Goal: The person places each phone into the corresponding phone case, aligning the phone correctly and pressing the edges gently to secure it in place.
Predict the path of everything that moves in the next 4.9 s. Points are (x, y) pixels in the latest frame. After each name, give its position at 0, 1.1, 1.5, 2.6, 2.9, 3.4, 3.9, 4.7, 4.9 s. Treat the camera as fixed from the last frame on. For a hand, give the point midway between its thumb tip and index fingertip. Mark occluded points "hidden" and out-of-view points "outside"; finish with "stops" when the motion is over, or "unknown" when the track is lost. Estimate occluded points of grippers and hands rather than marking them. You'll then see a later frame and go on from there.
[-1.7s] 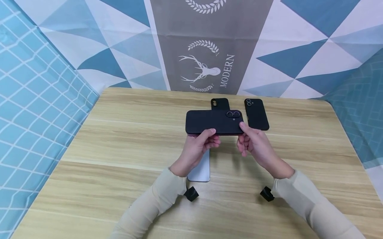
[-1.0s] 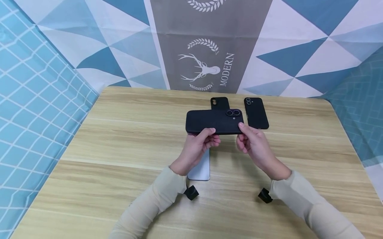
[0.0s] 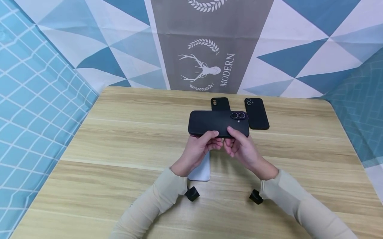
pink phone in black case: (218, 124) (227, 124) (231, 126) (233, 126) (234, 126) (234, 125) (230, 121) (228, 129) (227, 130)
left hand: (216, 135) (203, 132) (206, 134) (212, 138) (213, 140) (214, 141) (213, 137) stops
right hand: (226, 136) (231, 137) (221, 140) stops

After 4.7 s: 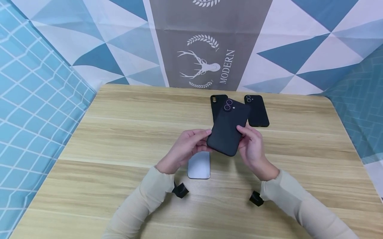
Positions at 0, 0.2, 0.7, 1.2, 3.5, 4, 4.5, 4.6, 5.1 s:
pink phone in black case: (229, 127) (227, 129) (224, 122) (233, 122) (284, 113) (282, 112) stops
black phone case: (218, 106) (218, 106) (218, 106) (218, 106) (218, 106) (218, 106) (233, 106) stops
left hand: (211, 136) (211, 136) (210, 132) (215, 129) (211, 110) stops
right hand: (234, 125) (233, 127) (234, 125) (241, 124) (291, 112) (291, 111) (288, 112) (288, 112) (285, 115)

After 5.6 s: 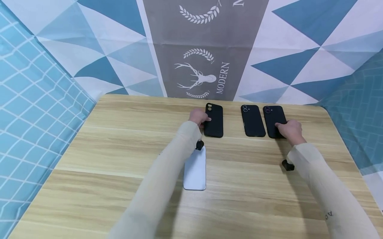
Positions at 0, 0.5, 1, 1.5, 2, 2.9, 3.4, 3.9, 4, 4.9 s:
black phone case: (214, 120) (212, 119) (207, 115) (197, 115) (191, 116) (185, 119) stops
left hand: (206, 120) (202, 117) (197, 112) (187, 114) (180, 114) (173, 117) (172, 118) stops
right hand: (281, 124) (281, 124) (280, 126) (281, 122) (267, 126) (216, 141) (199, 151) stops

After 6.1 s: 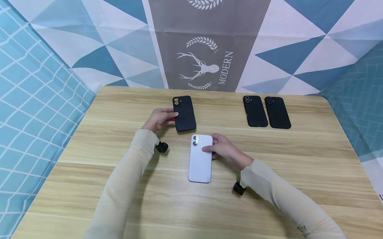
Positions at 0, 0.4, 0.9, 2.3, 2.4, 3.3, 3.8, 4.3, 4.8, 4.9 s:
black phone case: (184, 114) (183, 113) (187, 112) (202, 125) (203, 126) (206, 132) (208, 134) stops
white phone: (200, 158) (203, 157) (209, 152) (215, 144) (216, 144) (219, 144) (220, 144) stops
left hand: (172, 112) (171, 112) (174, 111) (190, 122) (191, 123) (194, 129) (197, 131) (199, 132) stops
right hand: (201, 147) (201, 144) (209, 139) (215, 127) (216, 126) (218, 124) (219, 123) stops

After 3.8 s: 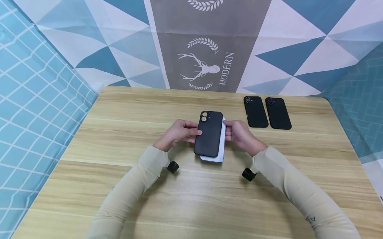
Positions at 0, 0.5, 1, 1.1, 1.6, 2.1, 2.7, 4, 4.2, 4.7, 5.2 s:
black phone case: (208, 134) (210, 136) (211, 135) (211, 135) (212, 135) (212, 136) (212, 137) (206, 120) (205, 117) (204, 112) (204, 113)
white phone: (220, 144) (221, 145) (222, 145) (222, 145) (221, 148) (212, 137) (212, 137) (206, 120) (205, 117) (204, 112) (204, 113)
left hand: (197, 130) (200, 132) (201, 132) (201, 131) (201, 132) (202, 134) (203, 137) (199, 123) (198, 120) (199, 116) (200, 117)
right hand: (219, 123) (220, 122) (221, 122) (221, 122) (221, 117) (218, 118) (217, 119) (213, 122) stops

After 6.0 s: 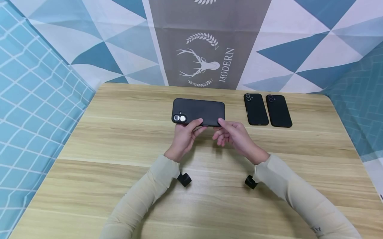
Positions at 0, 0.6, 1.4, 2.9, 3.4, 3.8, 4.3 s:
black phone case: (199, 112) (198, 113) (203, 112) (207, 114) stops
white phone: (199, 112) (198, 113) (203, 112) (207, 114) stops
right hand: (214, 125) (218, 124) (217, 119) (221, 119) (219, 121) (220, 117) (218, 117)

